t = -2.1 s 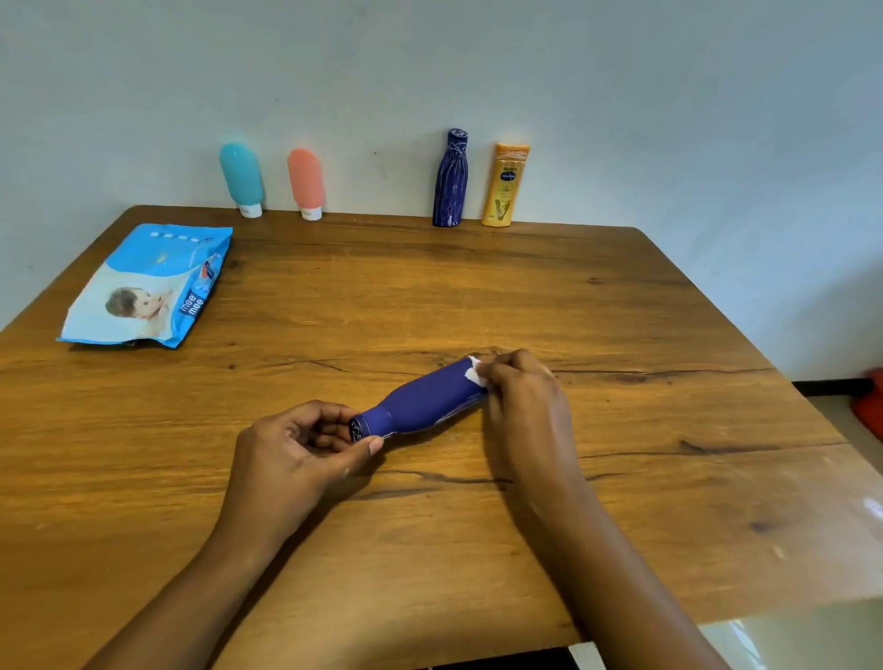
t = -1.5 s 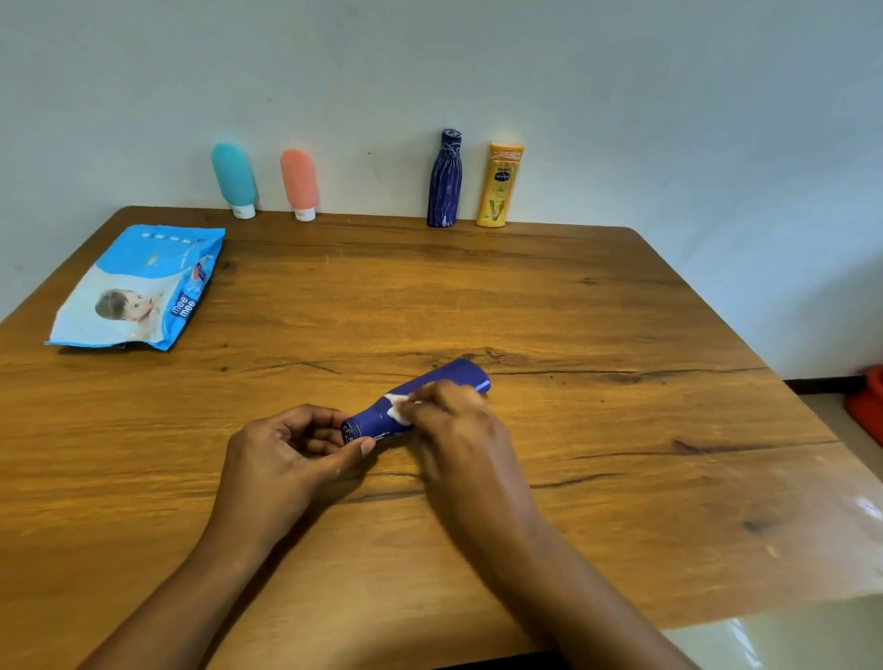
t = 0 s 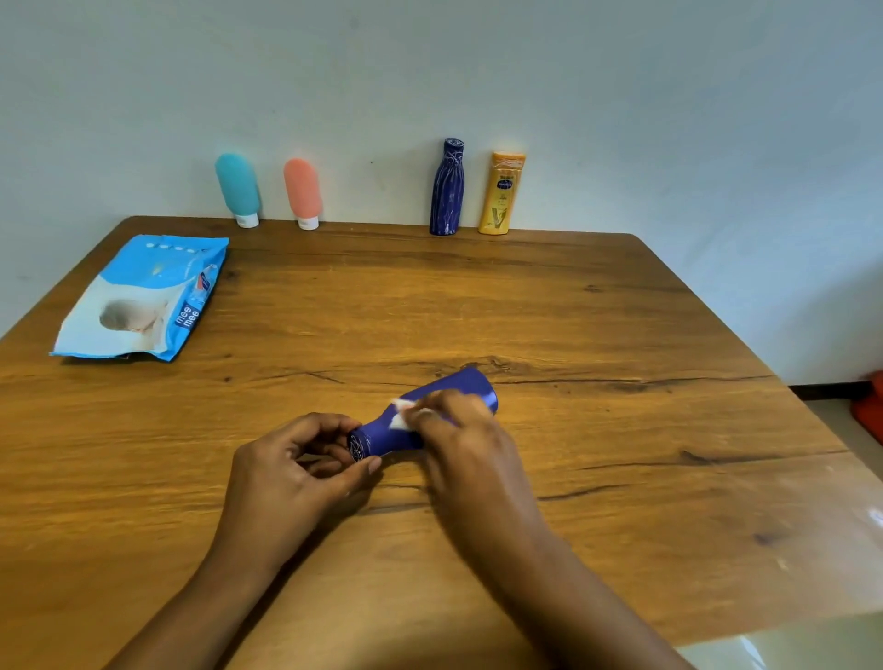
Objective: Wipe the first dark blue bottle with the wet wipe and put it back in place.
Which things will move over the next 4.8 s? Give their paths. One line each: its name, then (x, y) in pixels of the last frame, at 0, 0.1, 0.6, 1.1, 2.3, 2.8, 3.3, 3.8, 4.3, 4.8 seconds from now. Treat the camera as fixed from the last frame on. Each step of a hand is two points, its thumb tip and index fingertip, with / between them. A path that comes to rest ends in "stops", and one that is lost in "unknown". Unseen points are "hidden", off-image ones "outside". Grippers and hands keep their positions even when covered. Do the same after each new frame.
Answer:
dark blue bottle: (425, 406) (424, 412) (422, 408) (416, 411) (425, 417) (430, 419) (431, 417) (447, 408) (429, 416) (431, 420)
white wet wipe: (402, 413) (471, 384) (473, 378) (444, 390) (425, 403) (446, 396) (464, 382) (392, 438) (483, 372) (468, 395)
left hand: (376, 472)/(363, 425) (374, 470)/(363, 425) (375, 467)/(360, 429) (373, 437)/(358, 429) (392, 474)/(381, 424) (394, 479)/(383, 425) (389, 475)/(379, 422) (390, 475)/(385, 424) (391, 472)/(378, 421) (388, 473)/(378, 425)
right hand: (429, 450)/(412, 409) (482, 402)/(466, 373) (483, 389)/(468, 371) (456, 418)/(445, 393) (424, 452)/(424, 406) (462, 425)/(452, 387) (465, 409)/(454, 377) (401, 485)/(397, 438) (491, 388)/(481, 362) (477, 412)/(467, 382)

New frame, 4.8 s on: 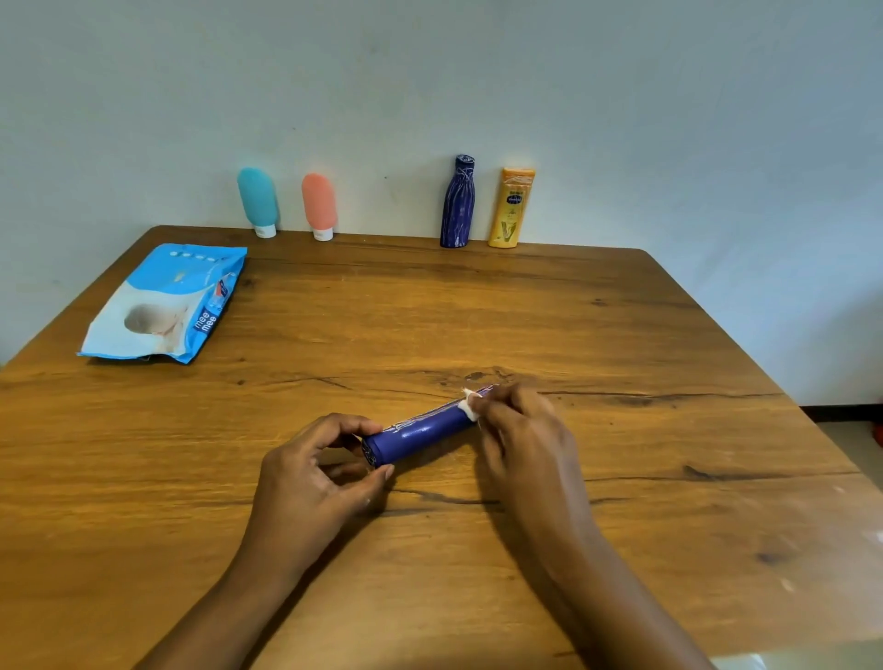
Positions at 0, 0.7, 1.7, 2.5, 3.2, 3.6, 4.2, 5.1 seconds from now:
dark blue bottle: (433, 427) (433, 440) (466, 407) (442, 429) (447, 427) (446, 427) (438, 435) (433, 434)
white wet wipe: (470, 403) (439, 421) (388, 436) (464, 415) (507, 398) (506, 395) (442, 413) (434, 407)
left hand: (390, 478)/(382, 430) (393, 485)/(383, 441) (403, 486)/(389, 437) (398, 486)/(387, 436) (400, 488)/(391, 440) (399, 486)/(390, 442) (404, 497)/(397, 444) (405, 490)/(395, 451)
right hand: (479, 420)/(470, 391) (444, 445)/(432, 409) (400, 433)/(386, 410) (467, 440)/(459, 403) (506, 421)/(498, 386) (505, 411)/(497, 384) (458, 453)/(447, 411) (441, 453)/(428, 416)

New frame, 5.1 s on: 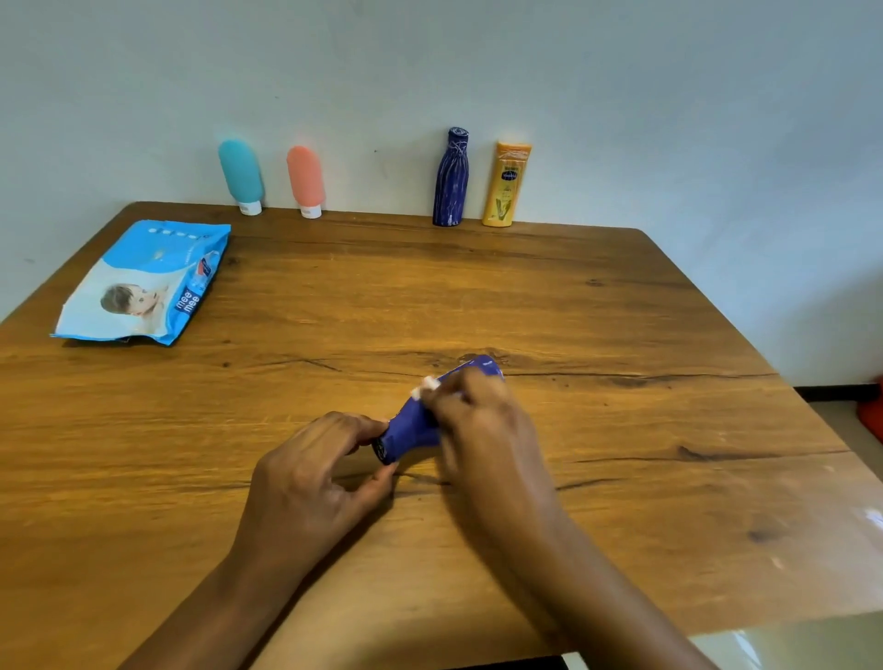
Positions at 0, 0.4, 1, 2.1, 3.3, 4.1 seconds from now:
dark blue bottle: (425, 416) (434, 404) (444, 404) (423, 398) (429, 410) (447, 402)
white wet wipe: (426, 388) (462, 364) (494, 361) (445, 371) (440, 402) (533, 357)
left hand: (396, 474)/(385, 434) (398, 474)/(383, 428) (384, 477)/(380, 423) (390, 428)/(370, 405) (411, 462)/(394, 414) (398, 452)/(389, 406)
right hand: (433, 436)/(420, 398) (475, 376)/(462, 356) (500, 372)/(485, 355) (449, 374)/(437, 359) (436, 414)/(423, 388) (535, 356)/(522, 333)

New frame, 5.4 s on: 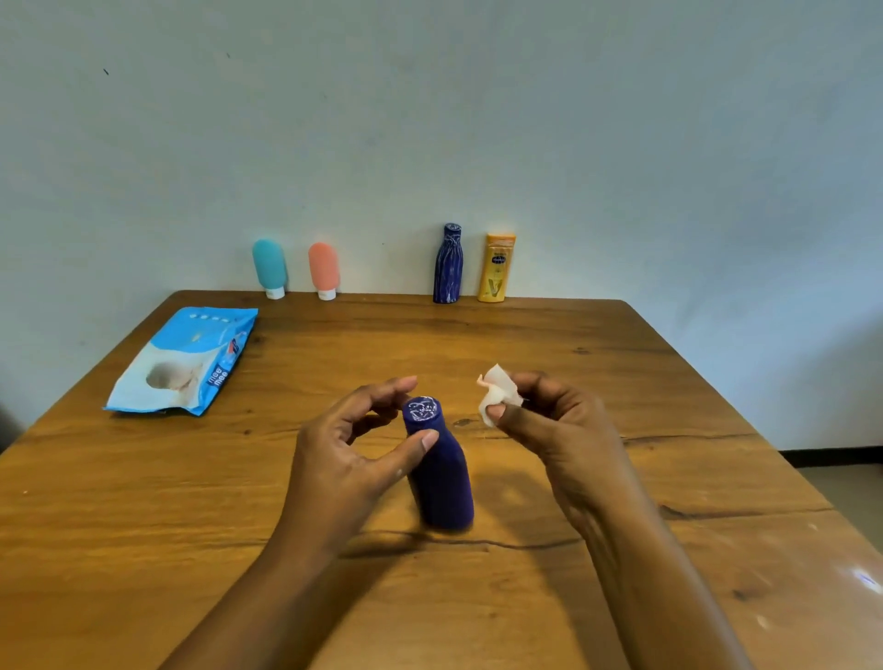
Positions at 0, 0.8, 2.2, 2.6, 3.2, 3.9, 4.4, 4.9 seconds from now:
dark blue bottle: (440, 472) (457, 498) (460, 498) (459, 499) (437, 486) (412, 458) (441, 456) (442, 418)
white wet wipe: (498, 392) (509, 416) (494, 399) (508, 409) (527, 398) (487, 422) (515, 416) (491, 349)
left hand: (440, 442)/(421, 382) (475, 478)/(464, 428) (471, 476)/(460, 429) (474, 482)/(468, 426) (439, 465)/(421, 405) (423, 500)/(425, 414) (454, 477)/(461, 415) (462, 454)/(455, 376)
right hand: (486, 406)/(485, 374) (503, 408)/(481, 389) (494, 402)/(476, 385) (507, 410)/(483, 391) (534, 400)/(518, 382) (482, 422)/(476, 405) (509, 417)/(505, 387) (499, 353)/(484, 327)

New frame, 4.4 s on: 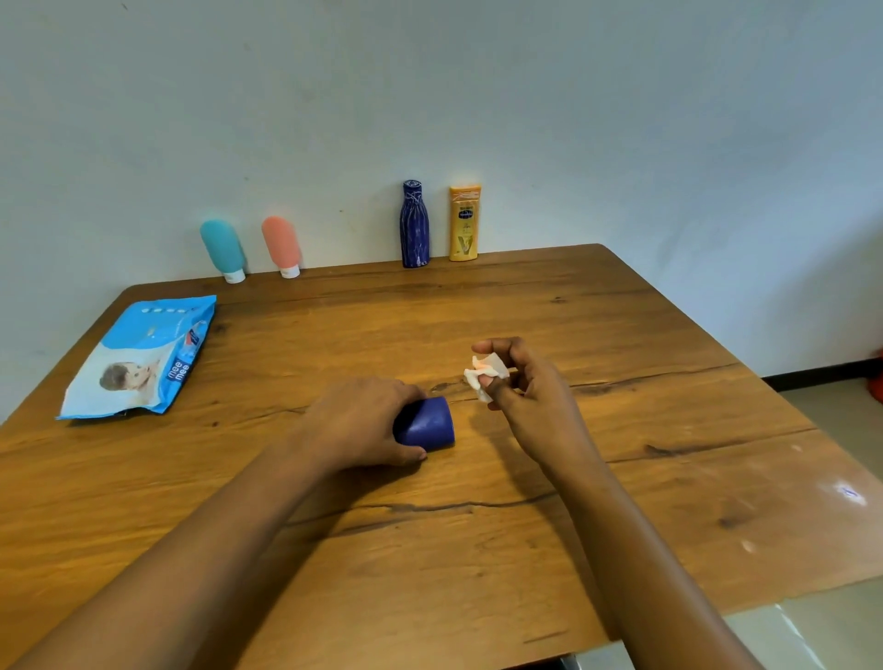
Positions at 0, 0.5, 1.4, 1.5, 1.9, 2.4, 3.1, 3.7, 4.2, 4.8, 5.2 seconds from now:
dark blue bottle: (418, 424) (403, 386) (368, 401) (372, 398) (362, 398) (358, 408) (352, 393) (342, 389) (342, 403) (352, 409) (359, 412)
white wet wipe: (486, 374) (444, 306) (417, 380) (399, 334) (406, 333) (365, 384) (359, 353) (433, 354) (394, 385) (409, 379) (431, 365)
left hand: (432, 443)/(435, 380) (427, 421)/(413, 340) (391, 430)/(373, 347) (394, 428)/(374, 345) (383, 421)/(362, 347) (383, 418)/(363, 356) (380, 413)/(356, 332) (344, 417)/(314, 360) (335, 433)/(311, 386) (341, 446)/(315, 393) (344, 451)/(321, 395)
right hand: (480, 376)/(473, 346) (454, 309)/(433, 283) (428, 387)/(388, 369) (415, 345)/(375, 319) (411, 346)/(378, 325) (382, 382)/(342, 358) (376, 352)/(338, 329) (438, 354)/(424, 344) (393, 382)/(379, 367) (417, 373)/(403, 359) (429, 362)/(418, 345)

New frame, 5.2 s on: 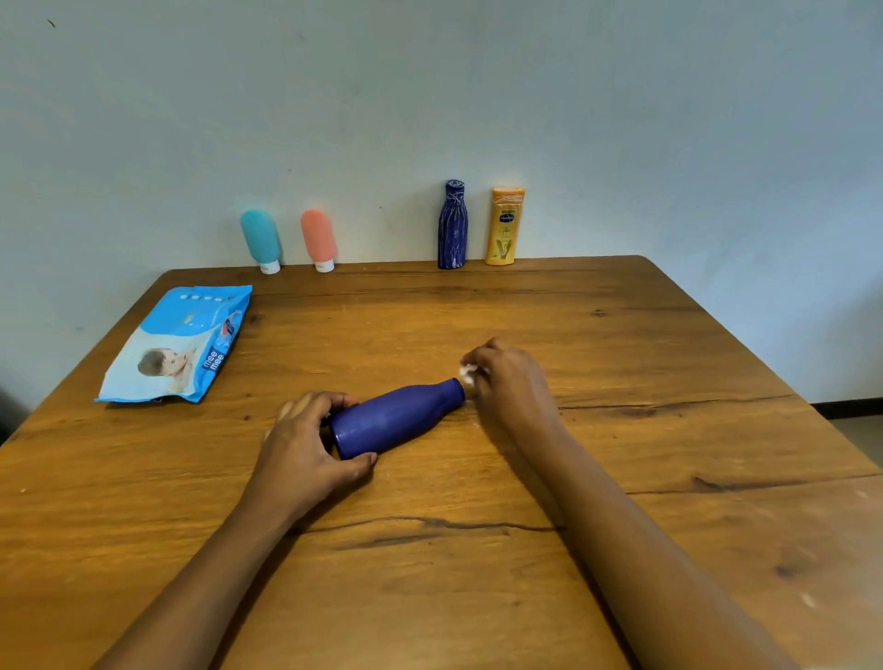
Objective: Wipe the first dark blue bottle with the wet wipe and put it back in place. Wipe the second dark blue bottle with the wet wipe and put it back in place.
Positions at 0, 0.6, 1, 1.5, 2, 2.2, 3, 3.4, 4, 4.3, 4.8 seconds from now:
dark blue bottle: (393, 419) (409, 404) (386, 242) (374, 225) (383, 228) stops
dark blue bottle with white streaks: (453, 227) (453, 227) (453, 227) (453, 227) (453, 227) (453, 227) (453, 227) (453, 227) (475, 232) (459, 357) (441, 469)
white wet wipe: (469, 374) (502, 358) (475, 322) (463, 296) (470, 296) (469, 296) (481, 294) (487, 292) (512, 289) (563, 339) (436, 474)
left hand: (376, 457)/(355, 398) (398, 438)/(379, 389) (407, 278)/(375, 268) (399, 246)/(362, 242) (406, 250)/(370, 242) (407, 251)/(367, 243) (398, 234)/(377, 212) (442, 189)/(471, 164) (457, 204)/(457, 185) (435, 352)/(418, 326) (406, 534)/(384, 482)
right hand: (467, 371)/(457, 353) (506, 356)/(498, 339) (479, 316)/(475, 315) (469, 294)/(455, 293) (470, 294)/(466, 286) (471, 298)/(467, 286) (481, 295)/(479, 281) (489, 293)/(485, 279) (512, 281)/(511, 274) (577, 324)/(570, 316) (429, 484)/(417, 457)

